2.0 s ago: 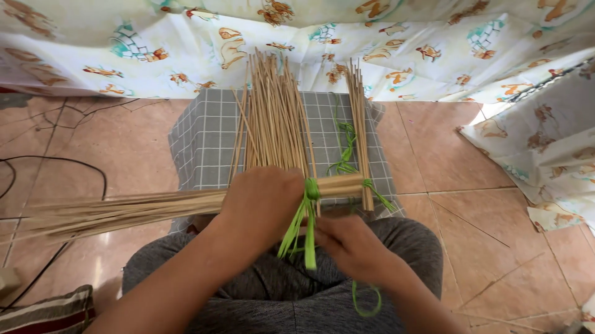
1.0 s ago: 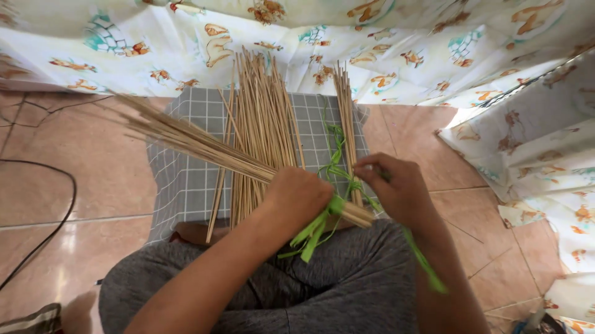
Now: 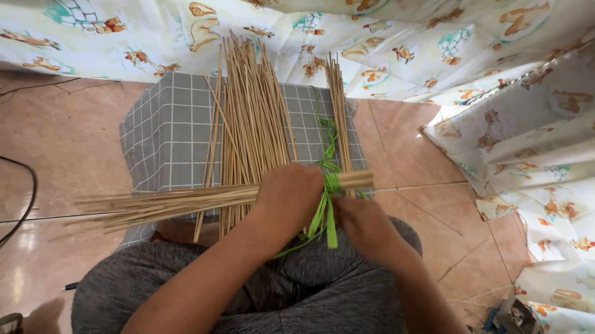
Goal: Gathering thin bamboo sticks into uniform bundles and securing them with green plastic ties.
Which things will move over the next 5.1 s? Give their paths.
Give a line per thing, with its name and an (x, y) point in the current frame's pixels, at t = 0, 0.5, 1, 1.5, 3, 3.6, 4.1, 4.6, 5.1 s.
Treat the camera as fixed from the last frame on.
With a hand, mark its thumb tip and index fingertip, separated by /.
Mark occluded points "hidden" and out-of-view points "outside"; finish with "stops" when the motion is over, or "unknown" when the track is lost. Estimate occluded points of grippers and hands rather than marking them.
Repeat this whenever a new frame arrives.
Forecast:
bamboo stick bundle with green tie: (223, 197) (218, 216) (246, 214) (285, 242) (297, 260) (280, 251) stops
green plastic tie: (331, 186) (350, 207) (339, 180) (340, 196) (323, 182) (305, 175) (313, 178) (311, 184) (312, 178)
left hand: (304, 182)/(303, 188) (336, 221)/(331, 190) (340, 165)/(333, 174) (332, 182)/(324, 181) (316, 165)/(319, 158) (295, 179)/(305, 167) (306, 187)/(304, 185) (314, 191)/(312, 181) (309, 182)/(309, 176)
right hand: (340, 216)/(329, 211) (353, 180)/(349, 182) (328, 191)/(323, 198) (337, 205)/(335, 226) (333, 176)/(331, 190) (310, 178)/(308, 172) (315, 178)/(329, 170) (312, 184)/(324, 167) (314, 189)/(316, 159)

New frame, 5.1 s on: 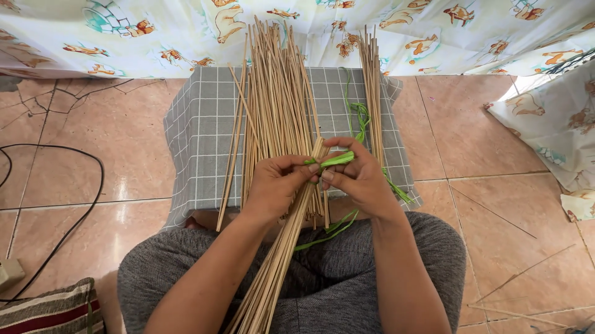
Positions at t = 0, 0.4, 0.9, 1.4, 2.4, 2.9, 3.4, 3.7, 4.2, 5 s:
bamboo stick bundle with green tie: (285, 241) (281, 241) (279, 243) (281, 242) (277, 237) (336, 219) (441, 143) (403, 113) (384, 122) (380, 119)
green plastic tie: (321, 163) (321, 163) (314, 168) (308, 172) (301, 171) (465, 142) (426, 156) (409, 163) (386, 172) (386, 169)
left hand: (317, 167)/(318, 161) (311, 165)/(317, 163) (310, 166)/(305, 166) (305, 169)/(311, 180) (288, 154)/(287, 160) (256, 133)/(254, 120) (232, 128)/(232, 120) (241, 133)/(228, 124) (243, 160)/(227, 162) (267, 160)/(246, 156)
right hand: (321, 175)/(325, 142) (321, 152)/(317, 159) (321, 169)/(331, 128) (309, 175)/(315, 167) (323, 190)/(319, 190) (444, 157)/(440, 146) (442, 185)/(460, 173) (400, 149)/(413, 145) (386, 152)/(394, 147) (386, 147)/(404, 141)

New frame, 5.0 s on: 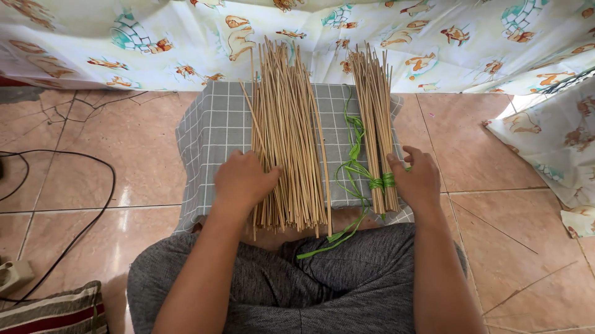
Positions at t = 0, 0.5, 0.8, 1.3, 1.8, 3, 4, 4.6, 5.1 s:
untied bunch of bamboo sticks: hidden hidden hidden (271, 139) (274, 135) (265, 132) (257, 123) (395, 99) (409, 122)
left hand: (274, 169)/(253, 165) (276, 171)/(260, 169) (279, 169)/(259, 157) (270, 164)/(260, 154) (269, 155)/(261, 149) (282, 143)/(281, 145) (283, 139)/(281, 144) (363, 177)/(357, 167) (369, 172)/(355, 172)
right hand: (387, 159)/(405, 153) (382, 160)/(397, 153) (382, 161)/(397, 153) (381, 162)/(396, 153) (388, 161)/(401, 152) (376, 159)/(385, 151) (344, 169)/(345, 157) (332, 122)/(336, 108) (343, 135)/(358, 123)

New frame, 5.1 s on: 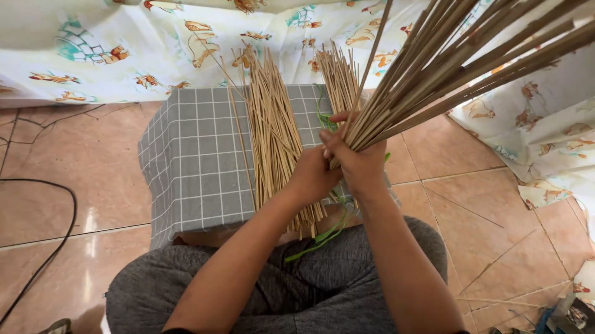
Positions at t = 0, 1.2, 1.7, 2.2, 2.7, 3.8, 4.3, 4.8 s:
untied bunch of bamboo sticks: (381, 116) (382, 119) (281, 118) (247, 130) (232, 136) (238, 120) (219, 104) (204, 101)
left hand: (348, 168)/(335, 170) (352, 168)/(334, 169) (312, 137)/(310, 161) (291, 153)/(298, 171) (299, 155)/(303, 172) (277, 134)/(281, 139) (240, 115)/(237, 134) (240, 109)/(228, 114)
right hand: (321, 133)/(334, 120) (330, 132)/(332, 107) (363, 162)/(365, 130) (375, 200)/(331, 163) (385, 199)/(329, 166) (264, 221)/(279, 179) (301, 198)/(300, 186) (303, 197)/(303, 190)

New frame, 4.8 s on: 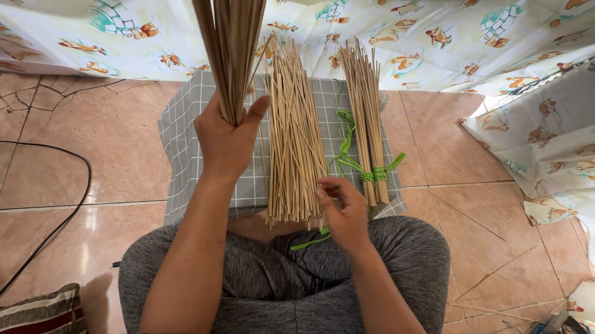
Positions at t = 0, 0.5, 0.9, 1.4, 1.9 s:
untied bunch of bamboo sticks: (232, 82) (233, 74) (231, 68) (249, 75) (261, 93)
left hand: (266, 93)/(253, 98) (249, 98)/(238, 121) (245, 103)/(238, 116) (263, 106)/(257, 121) (299, 119)/(299, 142)
right hand: (317, 189)/(317, 182) (395, 191)/(404, 182) (373, 198)/(383, 187) (379, 196)/(383, 190) (273, 205)/(296, 139)

